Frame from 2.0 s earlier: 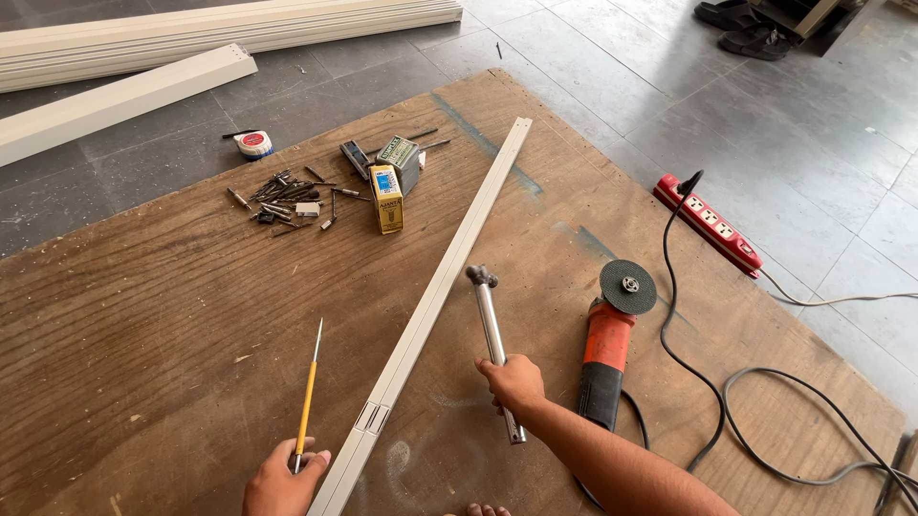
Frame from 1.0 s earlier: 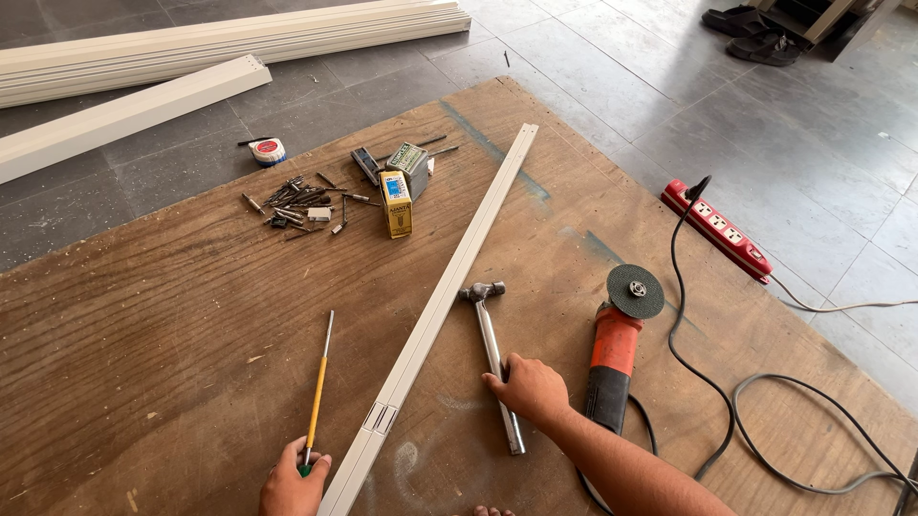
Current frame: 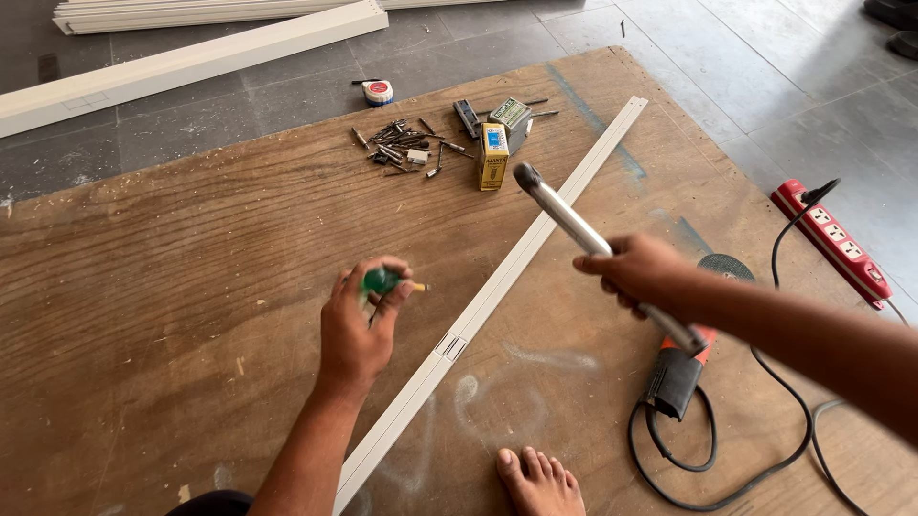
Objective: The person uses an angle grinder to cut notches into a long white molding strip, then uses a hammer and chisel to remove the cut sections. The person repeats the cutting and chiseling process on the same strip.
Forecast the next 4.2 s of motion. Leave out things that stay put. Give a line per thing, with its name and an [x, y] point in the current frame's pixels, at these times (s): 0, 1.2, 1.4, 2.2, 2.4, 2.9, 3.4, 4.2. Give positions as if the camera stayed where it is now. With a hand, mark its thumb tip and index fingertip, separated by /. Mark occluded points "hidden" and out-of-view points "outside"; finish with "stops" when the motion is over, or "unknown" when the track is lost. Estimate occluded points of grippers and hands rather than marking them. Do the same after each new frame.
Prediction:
ball-peen hammer with metal handle: [595, 247] [593, 263] [595, 263] [598, 251] [623, 253] [642, 205] [654, 152] [644, 203]
screwdriver with green handle and yellow shaft: [399, 284] [452, 301] [453, 300] [456, 297] [453, 293] [472, 272] [465, 274] [473, 271]
left hand: [411, 282]/[404, 268] [482, 273]/[460, 253] [487, 273]/[463, 257] [492, 273]/[462, 260] [490, 264]/[468, 275] [506, 268]/[487, 294] [502, 271]/[479, 294] [504, 259]/[488, 299]
right hand: [576, 269]/[593, 284] [571, 289]/[589, 303] [572, 288]/[587, 302] [588, 277]/[589, 283] [611, 270]/[597, 276] [637, 229]/[655, 226] [636, 190]/[647, 196] [637, 214]/[668, 218]

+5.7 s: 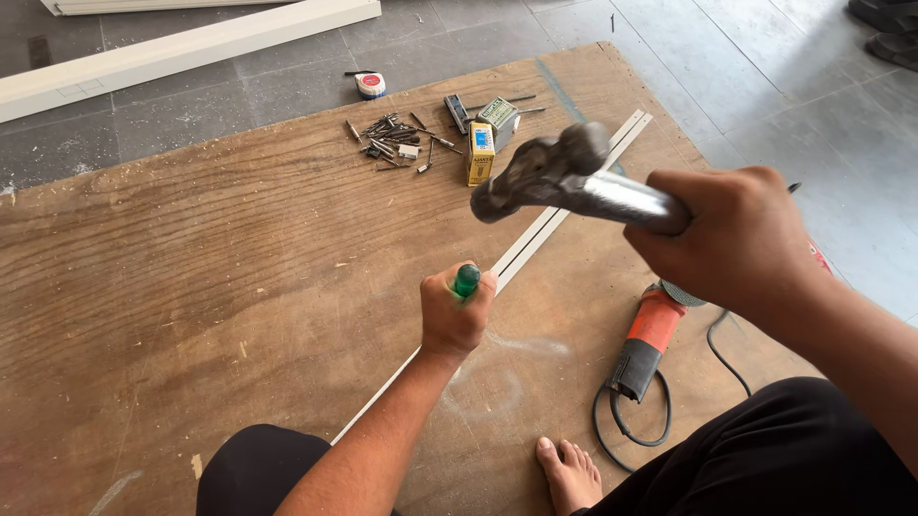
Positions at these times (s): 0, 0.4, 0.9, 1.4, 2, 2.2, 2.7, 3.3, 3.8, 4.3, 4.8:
ball-peen hammer with metal handle: [638, 204] [614, 259] [622, 248] [610, 247] [629, 198] [596, 258] [574, 257] [606, 225] [612, 225] [632, 199] [600, 193]
screwdriver with green handle and yellow shaft: [465, 285] [479, 306] [447, 276] [442, 279] [459, 283] [460, 289] [486, 289] [450, 277] [456, 280] stops
left hand: [487, 272]/[471, 303] [502, 283]/[489, 313] [473, 263]/[467, 291] [470, 266]/[466, 295] [482, 267]/[474, 302] [484, 273]/[479, 304] [501, 278]/[496, 296] [473, 266]/[466, 299] [478, 267]/[471, 300] [488, 275]/[474, 306] [482, 269]/[472, 300]
right hand: [643, 224]/[653, 224] [609, 263]/[623, 266] [620, 262]/[635, 266] [611, 258]/[629, 269] [605, 230]/[616, 232] [590, 259]/[611, 266] [585, 272]/[597, 273] [616, 243]/[626, 246] [617, 237]/[627, 238] [627, 230]/[627, 224] [602, 231]/[614, 234]

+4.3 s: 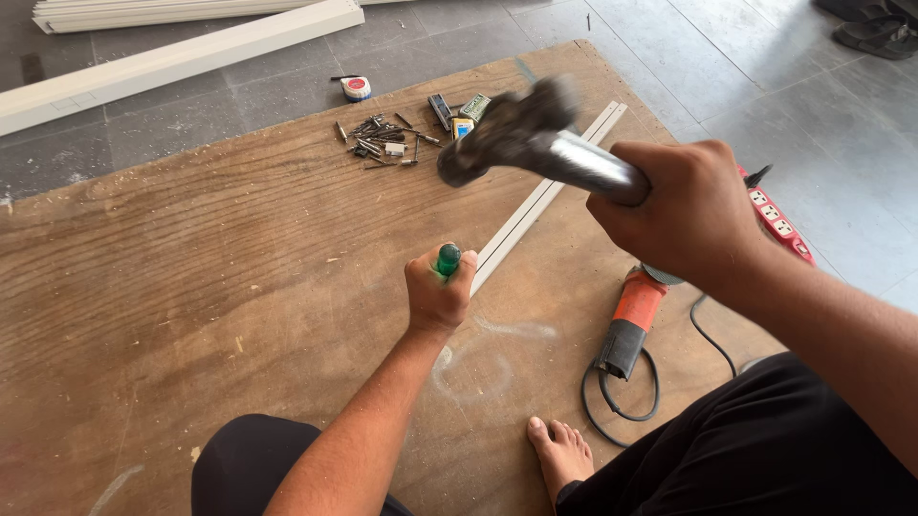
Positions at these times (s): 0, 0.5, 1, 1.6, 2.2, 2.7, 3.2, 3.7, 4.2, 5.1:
ball-peen hammer with metal handle: [595, 169] [565, 165] [570, 195] [564, 199] [565, 195] [579, 196] [570, 174] [563, 176] [563, 197] [601, 118]
screwdriver with green handle and yellow shaft: [448, 264] [444, 263] [437, 261] [436, 261] [433, 259] [449, 272] [432, 264] [428, 260] [439, 263] [427, 268]
left hand: [468, 256]/[456, 287] [462, 251]/[454, 282] [457, 248]/[451, 280] [455, 248]/[449, 280] [453, 245]/[449, 276] [467, 253]/[458, 282] [453, 249]/[445, 281] [449, 248]/[443, 279] [460, 249]/[455, 278] [449, 254]/[443, 286]
right hand: [592, 199]/[592, 194] [569, 201]/[581, 204] [572, 204]/[584, 209] [575, 213]/[590, 219] [579, 212]/[589, 216] [577, 197]/[593, 204] [587, 191]/[597, 192] [578, 198]/[588, 197] [565, 204]/[582, 213] [617, 160]/[628, 172]

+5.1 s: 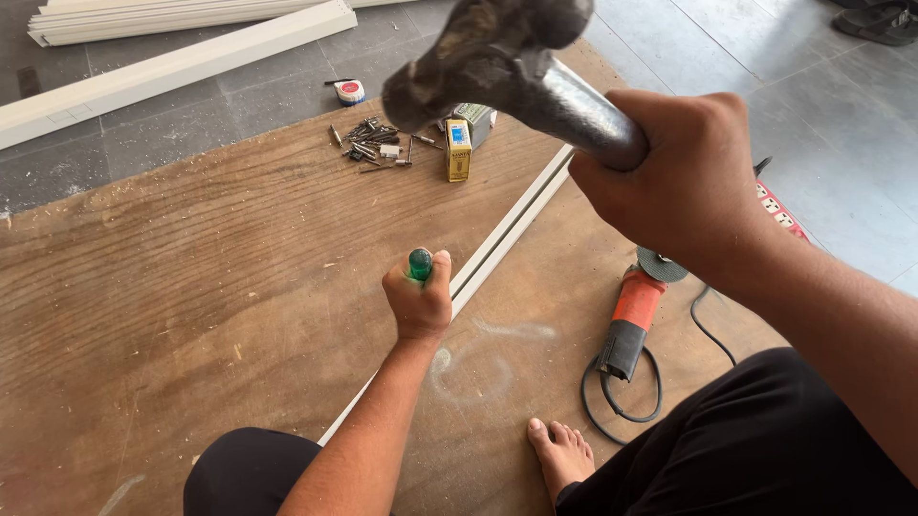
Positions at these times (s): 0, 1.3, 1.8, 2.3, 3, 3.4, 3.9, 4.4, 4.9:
ball-peen hammer with metal handle: [581, 115] [570, 192] [579, 204] [571, 238] [569, 187] [571, 209] [572, 211] [553, 191] [545, 197]
screwdriver with green handle and yellow shaft: [419, 269] [433, 272] [430, 271] [440, 273] [435, 277] [428, 272] [422, 283] [420, 275] [427, 266]
left hand: [441, 255]/[436, 287] [457, 268]/[445, 294] [456, 267]/[446, 294] [465, 272]/[453, 297] [460, 277]/[444, 303] [455, 279]/[446, 298] [446, 280]/[436, 303] [442, 272]/[433, 295] [449, 266]/[442, 286]
right hand: [598, 156]/[611, 168] [543, 227]/[574, 236] [550, 242]/[578, 241] [562, 248]/[562, 237] [574, 223]/[591, 221] [573, 241]/[585, 232] [556, 239]/[569, 233] [534, 229]/[541, 225] [557, 229]/[575, 231]

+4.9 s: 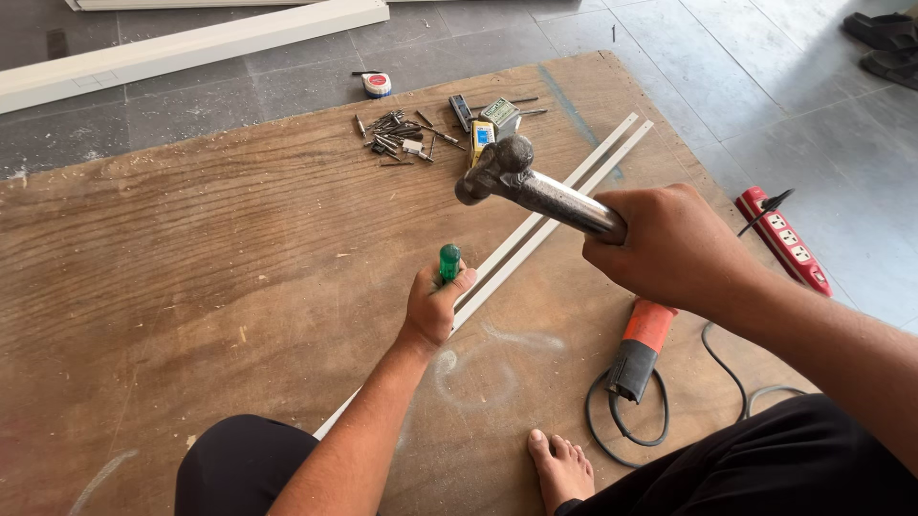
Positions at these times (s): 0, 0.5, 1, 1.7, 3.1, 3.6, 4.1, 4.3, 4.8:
ball-peen hammer with metal handle: [581, 212] [575, 202] [576, 150] [593, 195] [566, 217] [604, 326] [591, 364] [577, 355] [565, 314]
screwdriver with green handle and yellow shaft: [449, 271] [431, 256] [433, 253] [443, 262] [442, 269] [524, 299] [583, 294] stops
pair of long white notched molding strips: [478, 290] [478, 290] [478, 290] [478, 290] [478, 290] [478, 290] [494, 297] [483, 294] [504, 39]
left hand: [471, 272]/[462, 291] [452, 254]/[440, 277] [458, 255]/[443, 276] [470, 271]/[461, 289] [467, 265]/[456, 286] [500, 252]/[505, 259] [434, 374]/[398, 345] [419, 366]/[390, 348] [422, 148]/[380, 122]
right hand: [591, 246]/[609, 249] [583, 234]/[600, 236] [571, 204]/[589, 210] [605, 227]/[615, 218] [576, 243]/[586, 244] [568, 317]/[562, 306] [574, 336]/[584, 338] [575, 325]/[599, 307] [497, 160]/[502, 140]

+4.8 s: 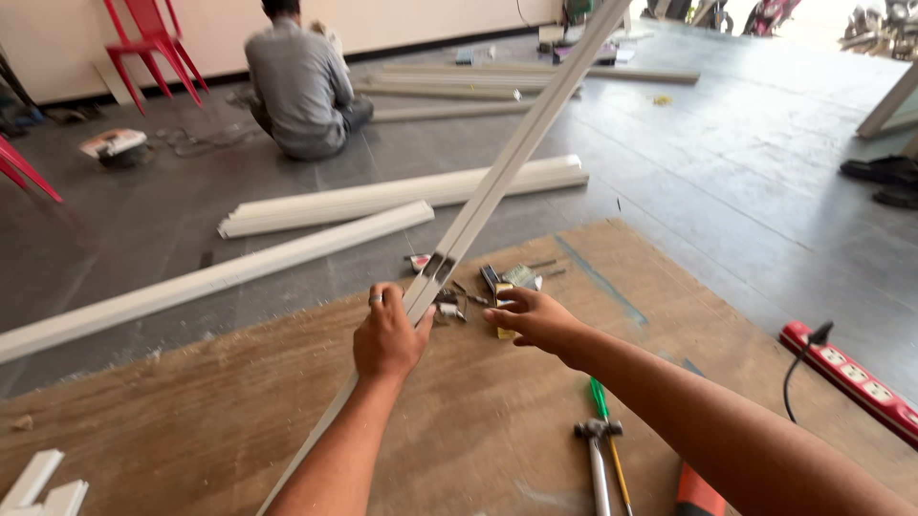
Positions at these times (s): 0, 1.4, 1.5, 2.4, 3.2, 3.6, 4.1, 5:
pair of long white notched molding strips: [452, 247] [254, 39] [248, 30] [253, 125] [259, 192] [271, 248] [279, 331] [396, 356]
small white molding scraps: hidden hidden hidden [363, 384] [363, 384] [363, 384] [380, 389] [313, 382]
left hand: [431, 310]/[398, 294] [347, 150]/[317, 108] [345, 155]/[311, 111] [345, 100]/[286, 39] [306, 161]/[305, 160] [343, 279]/[348, 288] [327, 384]/[328, 397] [424, 437]/[426, 433]
right hand: [490, 315]/[500, 297] [319, 116]/[317, 79] [321, 118]/[313, 86] [308, 51]/[303, 42] [299, 146]/[309, 142] [346, 272]/[345, 276] [391, 395]/[398, 384] [465, 497]/[477, 468]

